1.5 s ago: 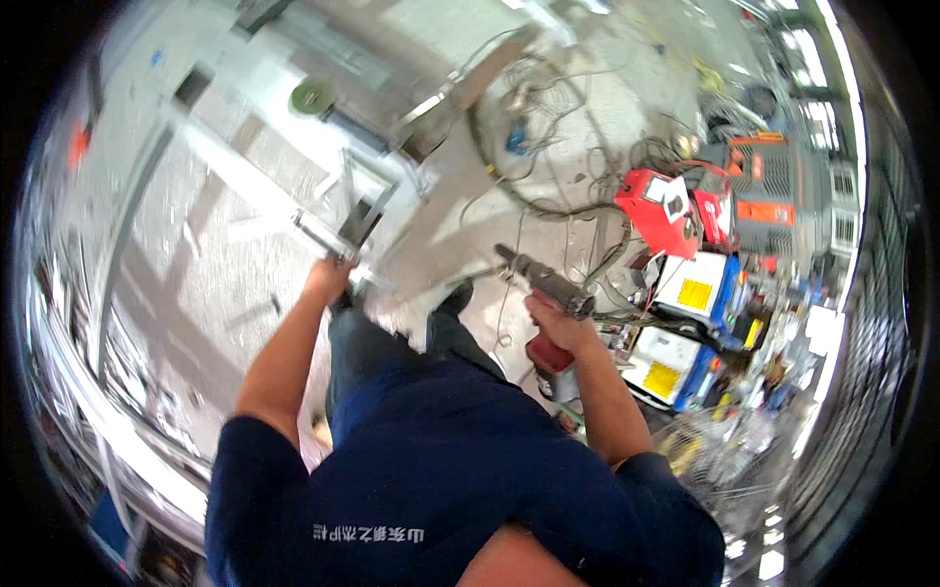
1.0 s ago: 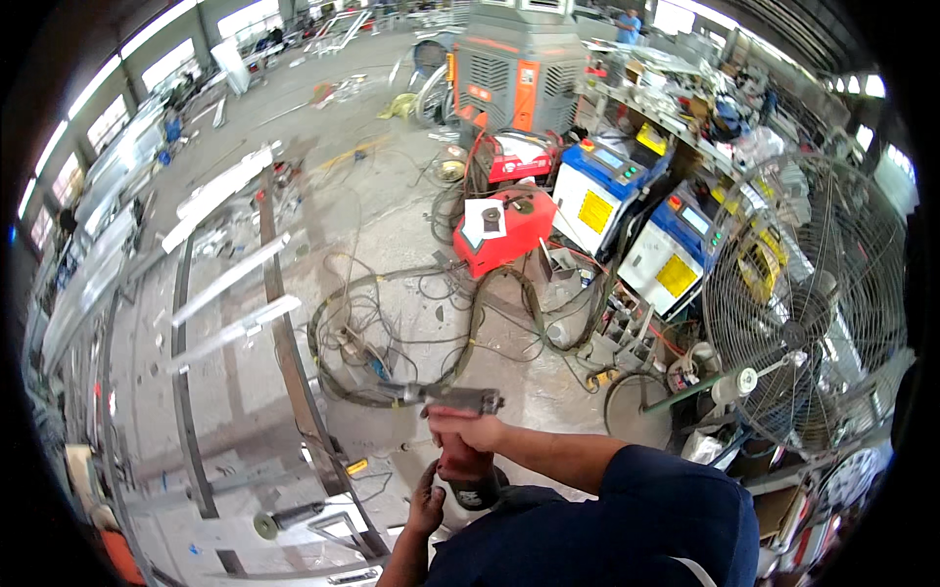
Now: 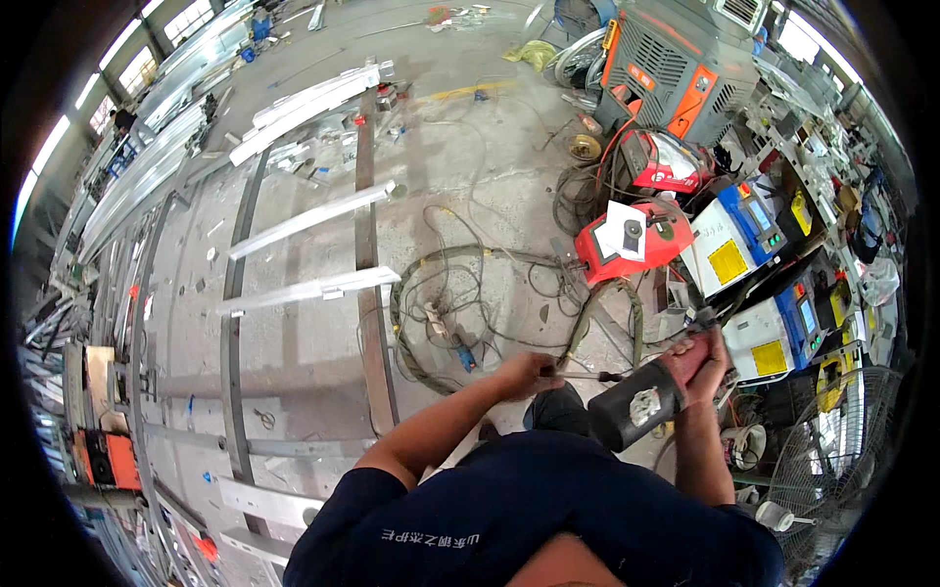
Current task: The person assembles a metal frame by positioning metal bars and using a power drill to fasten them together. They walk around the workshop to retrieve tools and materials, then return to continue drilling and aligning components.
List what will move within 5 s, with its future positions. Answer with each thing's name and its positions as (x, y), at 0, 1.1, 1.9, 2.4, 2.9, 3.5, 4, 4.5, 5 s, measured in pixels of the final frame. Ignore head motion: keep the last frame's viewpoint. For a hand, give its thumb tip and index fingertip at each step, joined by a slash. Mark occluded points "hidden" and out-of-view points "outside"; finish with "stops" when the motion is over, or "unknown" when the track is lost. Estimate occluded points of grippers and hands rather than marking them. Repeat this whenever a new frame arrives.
red and black pneumatic rivet gun: (658, 384) (681, 89) (566, 32) (535, 8) (530, 4) outside outside outside (564, 35)
beige air hose with metal coupler: (580, 373) (604, 91) (545, 111) (461, 80) (448, 59) (480, 68) (509, 86) stops
left hand: (561, 384)/(550, 382) (539, 34)/(545, 37) (506, 34)/(509, 45) (478, 18)/(479, 21) outside (463, 17)/(461, 18) (490, 29)/(492, 30) (512, 10)/(516, 14) (442, 56)/(432, 60)
right hand: (716, 325)/(696, 330) (695, 43)/(689, 44) (576, 5)/(568, 6) outside outside outside outside (520, 6)/(522, 11) (546, 67)/(549, 72)

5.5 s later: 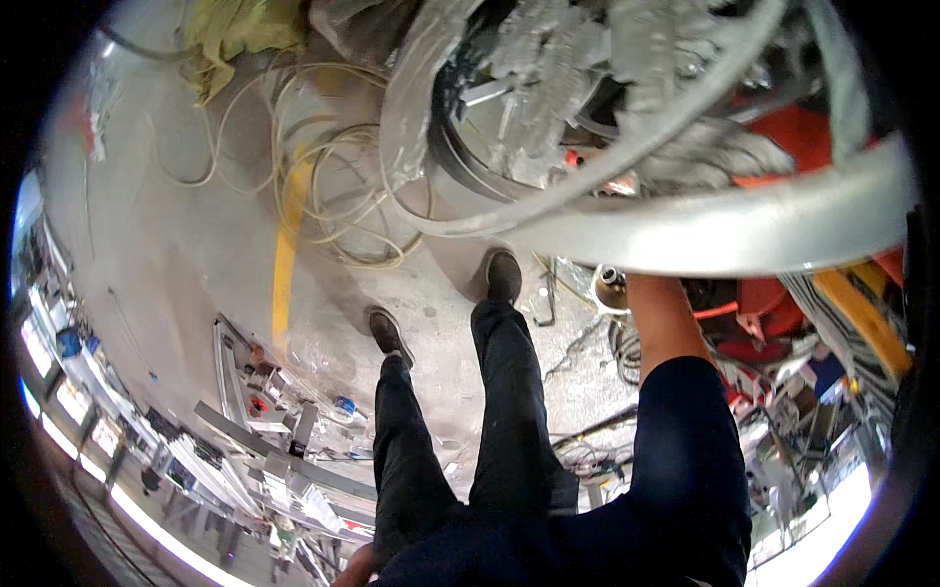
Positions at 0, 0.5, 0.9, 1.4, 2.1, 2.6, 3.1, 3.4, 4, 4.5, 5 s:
red and black pneumatic rivet gun: (605, 276) (599, 167) (621, 219) (621, 219) hidden hidden hidden hidden hidden hidden hidden
left hand: (387, 545)/(381, 544) (409, 559)/(403, 556) (426, 537)/(418, 533) (473, 497)/(471, 501) (558, 521)/(567, 515) (615, 461)/(627, 450) (636, 490)/(640, 483) (645, 503)/(647, 499) (667, 483)/(671, 476) (670, 505)/(672, 500) (683, 506)/(686, 501)
right hand: (616, 205)/(623, 180) (619, 199)/(628, 179) (600, 378)/(613, 353) (627, 391)/(634, 372) (341, 389)/(357, 371) (380, 492)/(377, 477) (446, 519)/(440, 510) (463, 506)/(459, 502) (520, 529)/(515, 524) (554, 541)/(550, 537) (560, 526)/(559, 524)

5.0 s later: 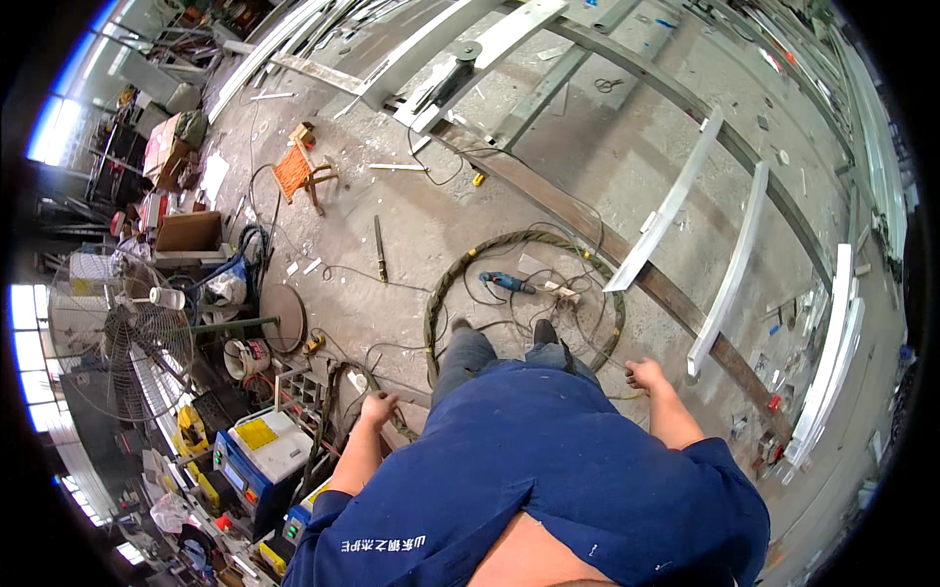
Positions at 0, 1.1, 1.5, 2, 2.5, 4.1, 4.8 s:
metal triangle square with black base: hidden (407, 99) (410, 102) (410, 110) (247, 153) (190, 261) hidden
left hand: (397, 396)/(396, 401) (289, 286)/(292, 294) (268, 311)/(271, 320) (292, 282)/(300, 295) (330, 316)/(341, 319) (371, 144)/(381, 141) (336, 140)/(339, 138)
right hand: (628, 362)/(628, 369) (432, 171)/(446, 163) (415, 131)/(428, 115) (423, 95)/(437, 94) (251, 151)/(258, 146) (195, 269)/(201, 264) (254, 294)/(257, 295)

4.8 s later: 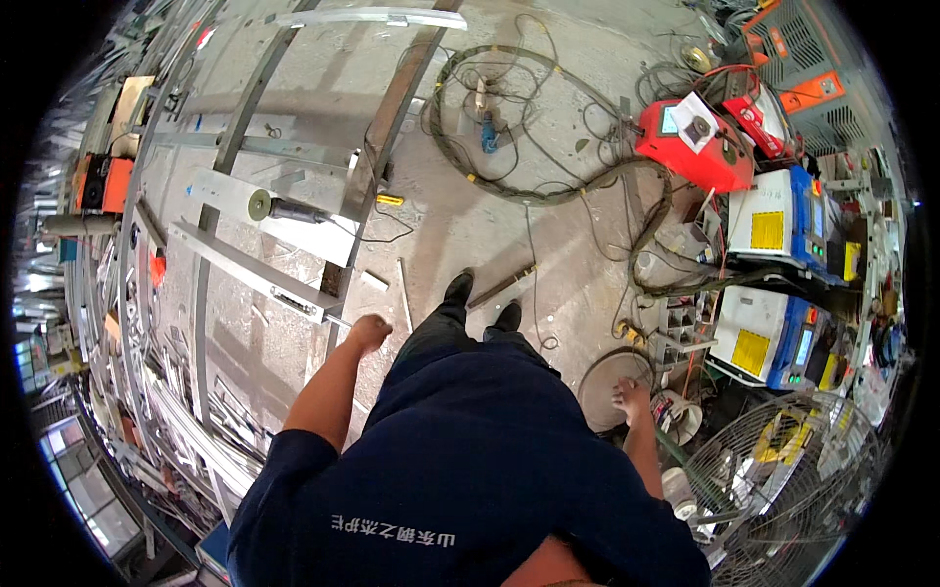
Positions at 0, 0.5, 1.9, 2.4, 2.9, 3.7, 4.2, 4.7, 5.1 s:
blue corded electric drill: (488, 134) (488, 134) (488, 134) (483, 127) (472, 82) (503, 131) (509, 162) (439, 157) (464, 166)
left hand: (388, 330)/(384, 333) (377, 395)/(378, 394) (453, 174)/(443, 183) (442, 188)/(433, 191) (452, 135)/(465, 152) (500, 128)/(496, 130) (501, 155)/(495, 157) (499, 160)/(492, 159) (490, 160)/(485, 153)
right hand: (619, 379)/(617, 379) (579, 296)/(581, 297) (517, 181)/(521, 178) (498, 149)/(500, 154) (539, 95)/(533, 102) (516, 102)/(512, 100) (530, 169)/(523, 172) (513, 161)/(516, 156) (502, 133)/(504, 131)

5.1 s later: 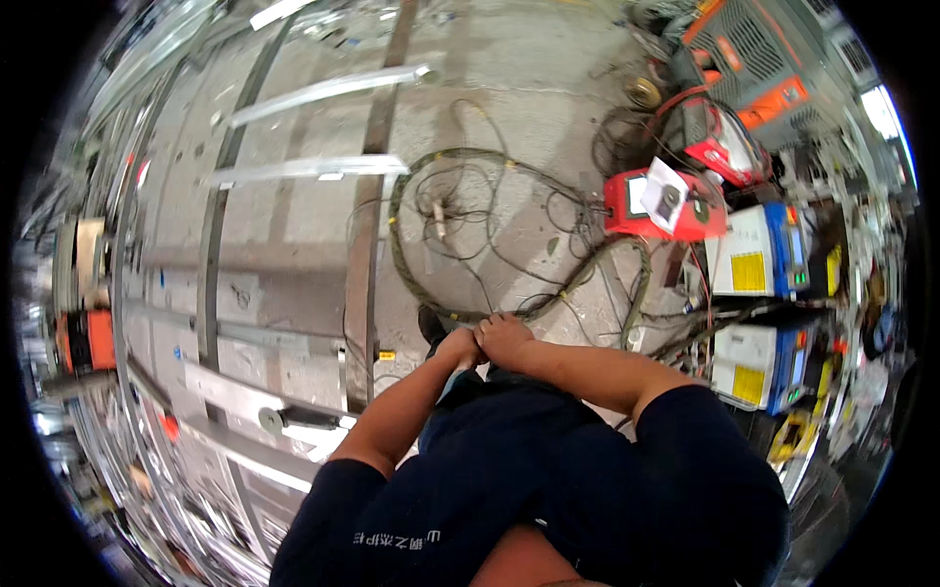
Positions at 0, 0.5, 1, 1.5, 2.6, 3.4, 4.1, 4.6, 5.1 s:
blue corded electric drill: (458, 374) (477, 332) (542, 214) (551, 79) (651, 51) (621, 67) (618, 66) (630, 64) (668, 29)
small metal drill bit: hidden hidden (550, 208) (663, 205) (657, 105) (628, 119) hidden hidden hidden
metal hole saw bit: hidden hidden hidden hidden hidden hidden (628, 117) (655, 61) (679, 36)
left hand: (482, 366)/(473, 355) (522, 345)/(502, 331) (527, 239)/(516, 231) (543, 108)/(535, 108) (646, 68)/(644, 68) (640, 58)/(638, 59) (639, 57)/(637, 59) (633, 68)/(630, 69) (662, 28)/(664, 31)
right hand: (488, 350)/(489, 342) (525, 343)/(525, 338) (562, 225)/(564, 228) (657, 201)/(655, 205) (657, 101)/(653, 105) (628, 116)/(631, 123) (629, 114)/(635, 123) (659, 62)/(658, 65) (683, 39)/(681, 38)

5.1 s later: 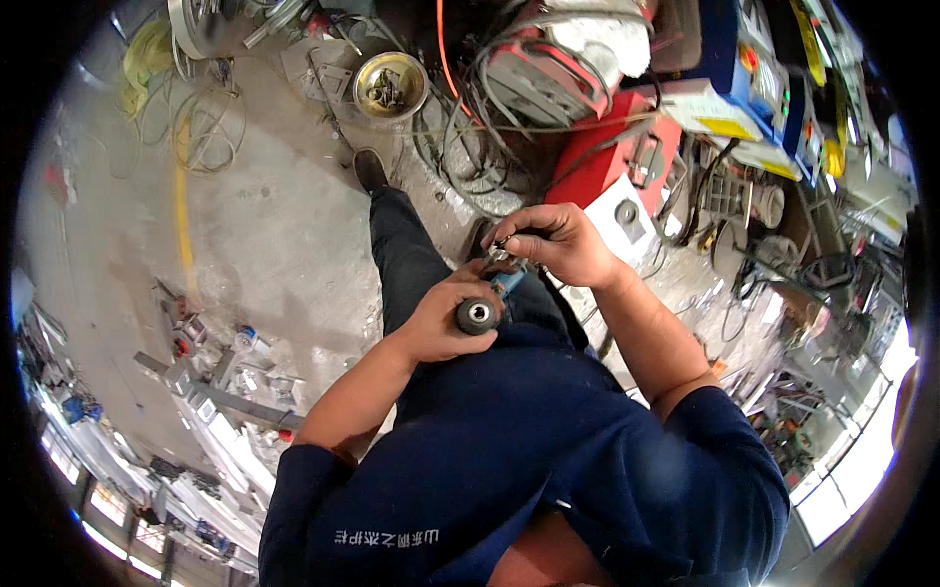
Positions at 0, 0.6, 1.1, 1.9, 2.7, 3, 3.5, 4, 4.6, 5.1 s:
blue corded electric drill: (485, 304) (528, 349) (567, 371) (641, 441) (667, 444) (662, 451) (652, 484) (648, 482) stops
metal hole saw bit: (496, 254) (558, 315) (598, 364) (661, 463) (668, 461) (624, 472) (651, 503) (645, 502) (649, 498) (643, 482)
left hand: (493, 334)/(492, 316) (534, 367)/(531, 348) (557, 392)/(565, 378) (630, 450)/(634, 443) (663, 448)/(662, 444) (659, 454)/(659, 450) (650, 486)/(650, 483) (650, 485)/(641, 483) stops
right hand: (508, 246)/(499, 242) (559, 326)/(549, 309) (600, 376)/(601, 356) (663, 465)/(666, 458) (675, 458)/(670, 460) (631, 469)/(627, 467) (655, 502)/(654, 499) (649, 501)/(647, 500) (650, 497)/(653, 496) (646, 495)/(639, 492)

